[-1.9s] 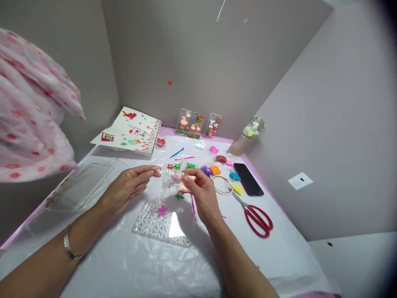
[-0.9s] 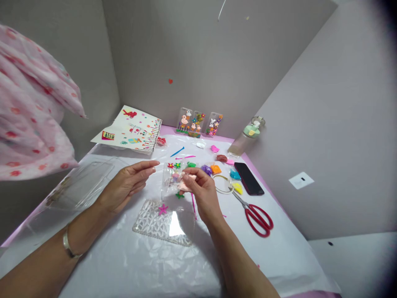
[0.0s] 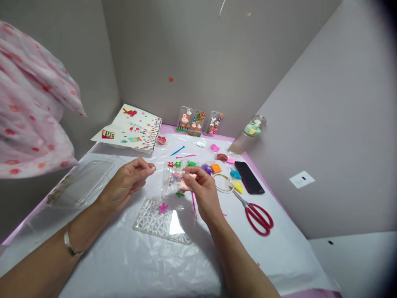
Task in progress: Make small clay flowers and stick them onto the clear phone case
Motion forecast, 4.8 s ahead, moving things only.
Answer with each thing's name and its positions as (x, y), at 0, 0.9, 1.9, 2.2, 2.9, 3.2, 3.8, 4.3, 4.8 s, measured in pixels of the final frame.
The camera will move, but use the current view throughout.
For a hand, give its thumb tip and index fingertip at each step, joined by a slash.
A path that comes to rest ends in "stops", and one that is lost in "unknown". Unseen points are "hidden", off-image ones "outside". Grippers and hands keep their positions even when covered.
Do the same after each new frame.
peach clay in clear plastic bag: (181, 182) (181, 182) (181, 182) (181, 182) (181, 183) (181, 182) (234, 208) (230, 203) (230, 203)
left hand: (157, 168)/(147, 174) (153, 165)/(158, 163) (155, 166)/(154, 166) (151, 162)/(148, 172) (153, 164)/(150, 175) (156, 166)/(154, 173) (162, 175)/(156, 185) (162, 186)/(165, 186) (166, 203)/(168, 209)
right hand: (184, 174)/(183, 172) (183, 173)/(183, 173) (183, 175)/(182, 173) (182, 174)/(182, 173) (184, 174)/(183, 173) (185, 173)/(185, 172) (233, 198)/(231, 196) (177, 197)/(173, 193) (177, 197)/(175, 198)

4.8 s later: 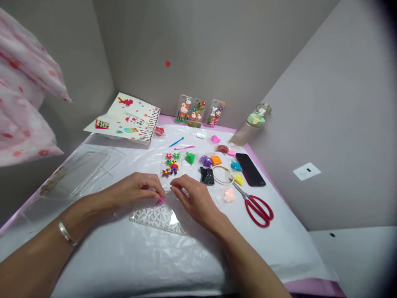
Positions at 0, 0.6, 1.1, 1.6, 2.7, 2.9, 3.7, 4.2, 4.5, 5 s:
pink clay flower: (160, 200) (160, 200) (160, 200) (160, 200) (159, 200) (160, 199) (164, 190) (168, 187) stops
left hand: (162, 195)/(164, 201) (161, 196)/(167, 193) (161, 196)/(170, 190) (161, 197)/(169, 193) (157, 197)/(163, 193) (153, 198)/(155, 196) (162, 187)/(161, 190) (166, 184)/(166, 185) (171, 184)/(169, 177) (171, 185)/(170, 176)
right hand: (173, 188)/(171, 189) (173, 189)/(170, 190) (173, 189)/(170, 191) (172, 193)/(166, 192) (167, 201)/(160, 201) (171, 196)/(166, 198) (172, 189)/(168, 188) (172, 188)/(173, 188) stops

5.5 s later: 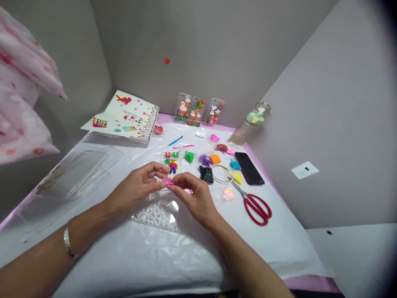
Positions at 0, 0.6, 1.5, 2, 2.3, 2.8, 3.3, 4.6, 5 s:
left hand: (169, 182)/(169, 173) (170, 182)/(169, 174) (171, 186)/(165, 183) (168, 181)/(168, 180) (167, 182)/(168, 181) (168, 183)/(168, 183) (170, 180)/(170, 178) (171, 180)/(171, 183) (172, 183)/(169, 180)
right hand: (170, 187)/(171, 186) (169, 187)/(172, 186) (176, 180)/(177, 179) (172, 184)/(175, 181) (171, 185)/(174, 180) (175, 180)/(174, 177) (174, 182)/(175, 181) stops

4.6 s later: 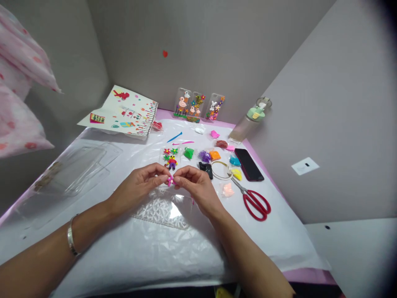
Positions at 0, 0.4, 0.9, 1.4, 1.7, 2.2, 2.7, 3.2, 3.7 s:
pink clay flower: (170, 180) (171, 178) (171, 179) (170, 178) (170, 180) (170, 179) (171, 180) (171, 180) (164, 172)
left hand: (170, 176)/(170, 179) (171, 179)/(169, 176) (171, 179)/(170, 176) (171, 179)/(170, 175) (171, 181)/(170, 176) (171, 181)/(170, 175) (170, 178)/(169, 179) (170, 179)/(169, 179) (164, 171)/(163, 171)
right hand: (173, 179)/(174, 178) (174, 177)/(176, 178) (172, 178)/(175, 179) (171, 181)/(174, 179) (171, 179)/(170, 178) (171, 181)/(174, 180) (172, 179)/(174, 180) (173, 178)/(174, 180) (189, 163)/(185, 169)

